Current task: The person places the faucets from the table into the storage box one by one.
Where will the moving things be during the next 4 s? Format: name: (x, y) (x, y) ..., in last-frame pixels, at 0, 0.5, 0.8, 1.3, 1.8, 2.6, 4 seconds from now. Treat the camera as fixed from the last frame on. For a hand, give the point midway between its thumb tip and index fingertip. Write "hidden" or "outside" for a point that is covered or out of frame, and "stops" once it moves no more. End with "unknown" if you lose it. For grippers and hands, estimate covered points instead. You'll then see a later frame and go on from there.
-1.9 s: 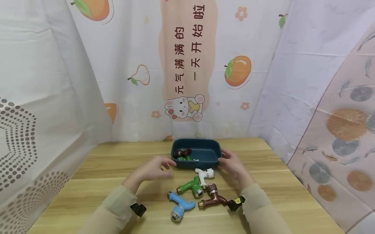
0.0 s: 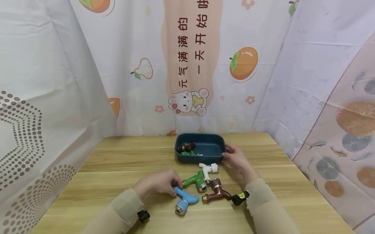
light blue faucet: (185, 198) (185, 198) (185, 197) (186, 197) (186, 196) (186, 187) (189, 163)
left hand: (177, 196) (176, 196) (176, 195) (176, 195) (176, 194) (176, 185) (179, 162)

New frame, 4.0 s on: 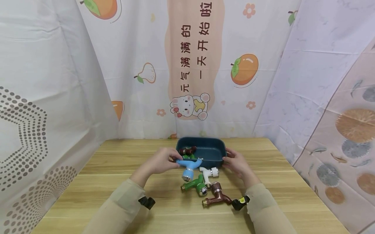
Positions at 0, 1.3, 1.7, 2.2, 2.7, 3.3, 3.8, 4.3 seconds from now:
light blue faucet: (190, 166) (189, 148) (191, 145) (192, 142) (192, 142) (193, 143) (193, 142) (208, 156)
left hand: (180, 165) (179, 150) (181, 147) (183, 145) stops

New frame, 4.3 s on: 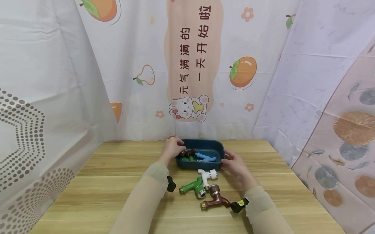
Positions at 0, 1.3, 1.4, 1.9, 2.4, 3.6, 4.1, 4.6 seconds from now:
left hand: (183, 146) (184, 143) (185, 143) (185, 143) (183, 144) (185, 157) (185, 165) (185, 172)

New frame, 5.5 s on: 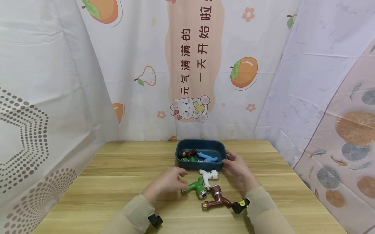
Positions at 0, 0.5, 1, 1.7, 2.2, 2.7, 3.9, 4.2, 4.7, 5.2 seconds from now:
green faucet: (197, 186) (197, 186) (197, 186) (197, 185) (196, 185) (196, 185) (195, 179) (194, 177) (192, 172) (190, 169)
left hand: (187, 184) (187, 188) (187, 191) (185, 194) (185, 192) (184, 190) (183, 184) (182, 181) (180, 177) (178, 173)

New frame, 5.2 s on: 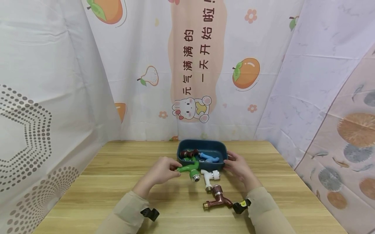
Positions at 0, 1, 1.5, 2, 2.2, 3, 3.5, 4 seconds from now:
green faucet: (192, 168) (193, 158) (193, 152) (193, 147) (193, 145) (194, 140) stops
left hand: (180, 173) (181, 163) (182, 156) (183, 151) (183, 149) (185, 144) (188, 143) (189, 145)

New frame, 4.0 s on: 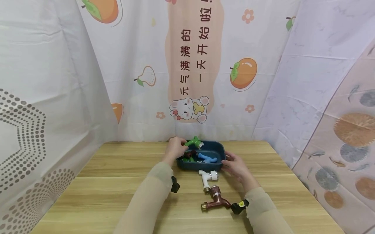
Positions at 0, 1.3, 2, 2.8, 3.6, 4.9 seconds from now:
green faucet: (194, 142) (197, 150) stops
left hand: (186, 145) (187, 145) (189, 145) (191, 149) (195, 160) (201, 179)

